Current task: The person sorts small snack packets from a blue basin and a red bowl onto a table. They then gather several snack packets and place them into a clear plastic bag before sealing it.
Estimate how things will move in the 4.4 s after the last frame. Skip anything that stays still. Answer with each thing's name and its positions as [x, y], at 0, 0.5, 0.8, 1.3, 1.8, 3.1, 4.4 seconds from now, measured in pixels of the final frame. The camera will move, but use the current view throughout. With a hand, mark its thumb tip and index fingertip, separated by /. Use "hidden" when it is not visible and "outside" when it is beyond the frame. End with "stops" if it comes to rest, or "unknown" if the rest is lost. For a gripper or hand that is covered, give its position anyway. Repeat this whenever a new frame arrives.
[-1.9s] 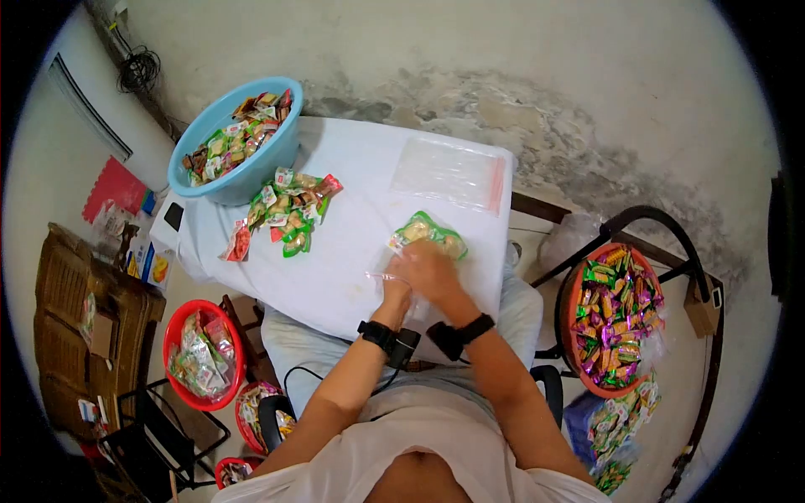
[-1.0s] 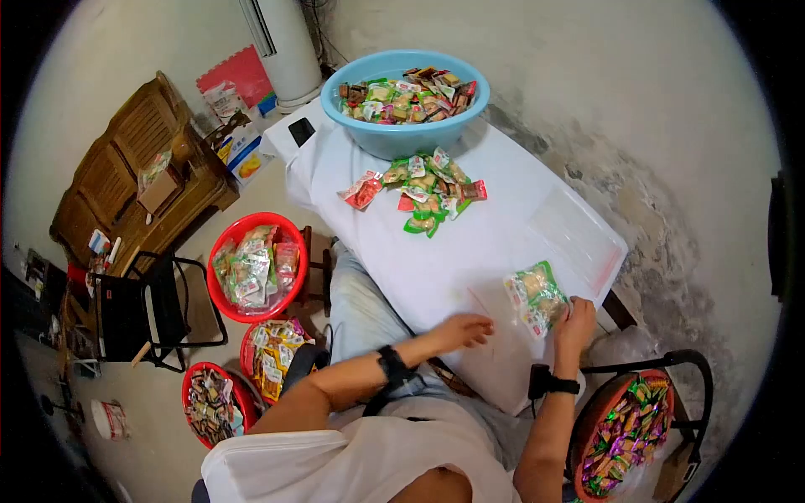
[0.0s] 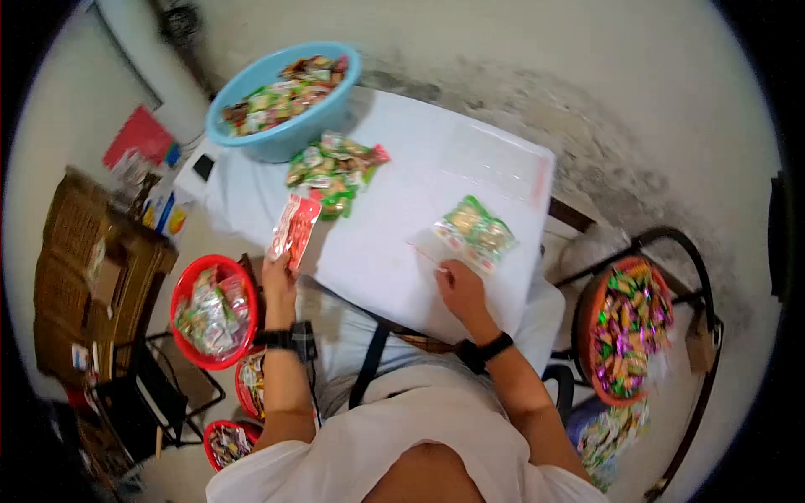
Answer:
large red snack packet: [296, 230] [399, 290] [410, 277] [423, 270] [455, 240] [464, 222] [464, 222]
left hand: [288, 248]/[283, 236] [375, 298]/[381, 285] [394, 277]/[398, 267] [405, 280]/[409, 265] [431, 259]/[438, 245] [397, 248]/[405, 241] [335, 202]/[332, 175]

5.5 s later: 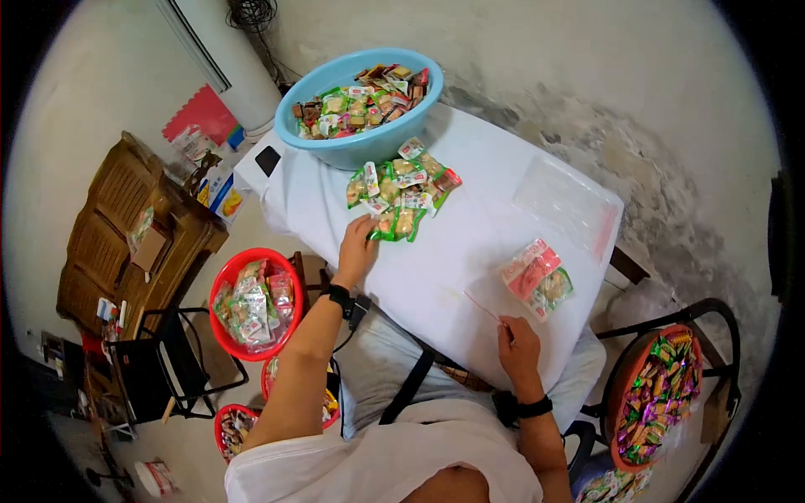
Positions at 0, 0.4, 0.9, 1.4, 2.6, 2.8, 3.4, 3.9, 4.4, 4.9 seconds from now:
clear zip bag with snacks: [526, 284] [523, 287] [525, 286] [523, 284] [525, 284] [524, 284] [525, 282] [531, 284] [537, 288] [541, 290]
large light-green snack packet: hidden hidden hidden hidden hidden hidden [431, 174] [417, 181] [430, 320] [480, 318]
green and white snack packet: [409, 218] [409, 218] [409, 218] [437, 192] [437, 191] [438, 192] [428, 219] [420, 242] stops
left hand: [374, 234]/[375, 218] [369, 243]/[371, 227] [387, 233]/[379, 206] [428, 196]/[433, 183] [402, 202]/[401, 189] [439, 211]/[433, 177] [403, 185]/[406, 176] [380, 187]/[382, 179] [399, 317]/[406, 306] [453, 313]/[462, 301]
right hand: [502, 325]/[502, 319] [499, 325]/[501, 319] [497, 326]/[497, 321] [499, 323]/[500, 317] [498, 326]/[498, 320] [498, 326]/[497, 320] [501, 325]/[502, 320] [504, 318]/[506, 313] [510, 312]/[512, 308] [521, 320]/[522, 316]

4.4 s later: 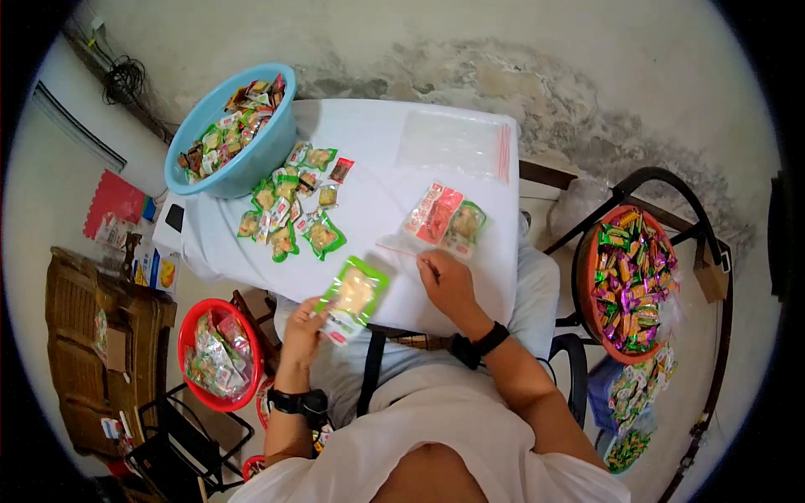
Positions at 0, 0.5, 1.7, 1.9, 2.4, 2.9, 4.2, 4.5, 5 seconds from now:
large light-green snack packet: [351, 299] [395, 279] [460, 232] [461, 224] stops
pair of small red and yellow snack packets: [336, 181] [336, 181] [336, 181] [336, 181] [336, 181] [339, 174] [417, 305] [426, 273] [442, 253]
left hand: [325, 308]/[329, 296] [372, 285]/[376, 271] [444, 252]/[440, 225] [456, 244]/[453, 222] [415, 296]/[424, 282] [346, 196]/[327, 175] [407, 309]/[420, 285] [421, 266]/[429, 254] [433, 255]/[441, 248]
right hand: [422, 262]/[423, 258] [435, 265]/[434, 260] [427, 275]/[426, 270] [432, 273]/[431, 269] [437, 271]/[435, 267] [433, 273]/[432, 268] [435, 258]/[436, 255] [439, 264]/[438, 257] [442, 269]/[440, 259]

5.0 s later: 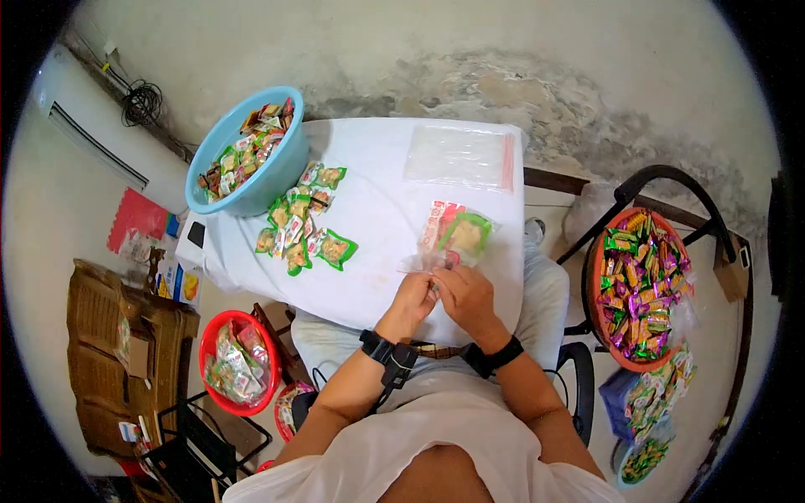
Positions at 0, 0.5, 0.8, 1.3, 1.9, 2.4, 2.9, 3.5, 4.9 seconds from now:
pair of small red and yellow snack packets: [444, 264] [446, 252] [449, 250] [451, 243] [444, 243] stops
small brown and yellow snack packet: [321, 199] [321, 199] [321, 199] [321, 199] [321, 199] [323, 199] [325, 200] [416, 299] [430, 244]
left hand: [436, 267]/[444, 259] [433, 251]/[441, 242] [436, 259]/[440, 247] [443, 245]/[434, 229] [402, 293]/[395, 270] [331, 211]/[324, 193] [333, 209]/[332, 200] [414, 307]/[414, 287] [401, 283]/[408, 267]
right hand: [439, 280]/[437, 271] [432, 289]/[430, 278] [440, 285]/[439, 274] [438, 289]/[439, 280] [452, 307]/[454, 300] [446, 300]/[449, 299] [440, 301]/[443, 298] [438, 289]/[441, 286] [450, 291]/[453, 283]

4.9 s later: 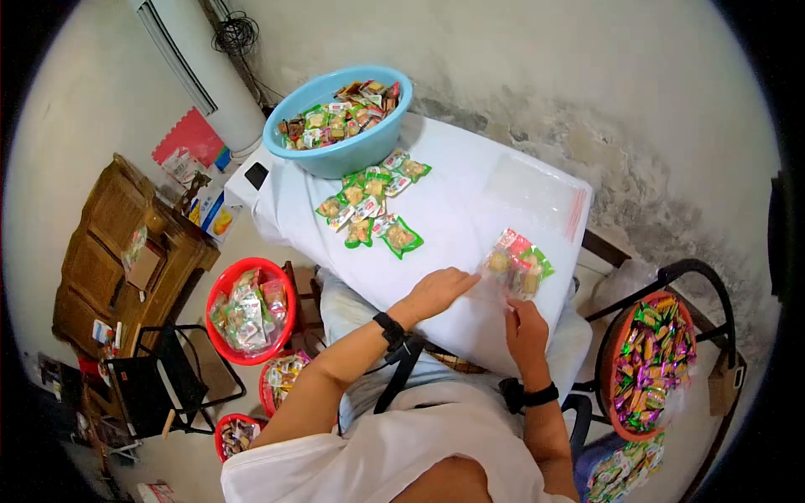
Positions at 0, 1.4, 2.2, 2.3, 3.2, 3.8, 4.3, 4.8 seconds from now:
clear zip bag with snacks: [509, 273] [488, 299] [478, 305] [477, 304] [490, 306] [489, 303] [487, 301] [518, 306]
large red snack packet: [508, 249] [476, 295] [472, 302] [472, 302] [475, 305] [474, 304] [471, 309] [439, 294]
large light-green snack packet: [533, 269] [487, 314] hidden hidden [487, 320] [486, 319] [483, 321] hidden
left hand: [459, 289]/[472, 276] [447, 256]/[455, 251] [464, 268]/[468, 264] [462, 268]/[464, 263] [465, 272]/[466, 270] [459, 266]/[462, 267] [453, 259]/[458, 260] [511, 310]/[516, 281]
right hand: [505, 310]/[510, 303] [544, 273]/[544, 276] [481, 281]/[487, 273] [480, 280]/[487, 277] [541, 280]/[542, 278] [543, 278]/[542, 278] [545, 273]/[540, 280] [545, 279]/[542, 287]

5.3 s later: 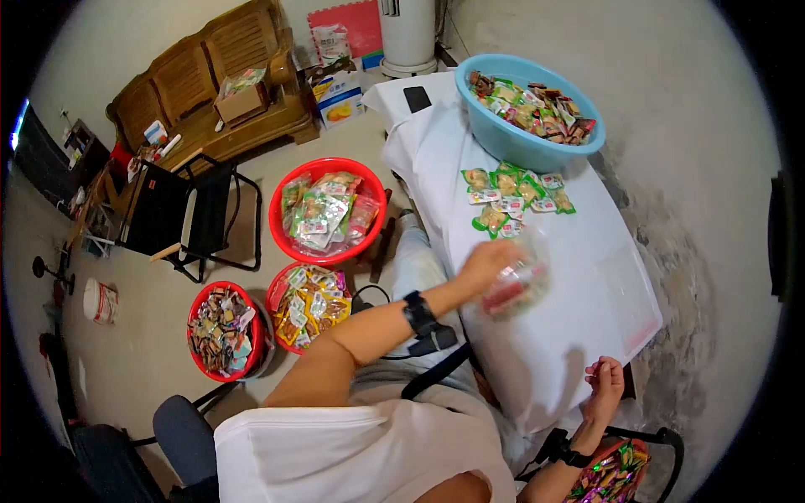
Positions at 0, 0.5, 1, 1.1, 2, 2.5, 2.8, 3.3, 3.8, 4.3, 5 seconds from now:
clear zip bag with snacks: [518, 277] [352, 177] [329, 168] [328, 164] [327, 166] [325, 172] [335, 168] [333, 172] [369, 184] stops
large red snack packet: [509, 294] [402, 217] [339, 173] [328, 165] hidden hidden hidden hidden hidden hidden hidden
left hand: [514, 249]/[519, 254] [342, 163]/[349, 160] [305, 158]/[312, 153] [303, 155]/[311, 153] [313, 166]/[309, 157] [327, 190]/[322, 169] [335, 183]/[328, 157] [353, 179]/[354, 162] [528, 274]/[542, 258] [538, 324]/[549, 316] unknown
right hand: [608, 359]/[603, 357] [569, 327]/[564, 330] [540, 300]/[535, 307] [535, 298]/[531, 304] [520, 298]/[518, 302] [519, 299]/[517, 305] [524, 314]/[521, 316] [537, 330]/[537, 330] [568, 337]/[579, 330] [623, 347]/[623, 346] [636, 338]/[639, 337]

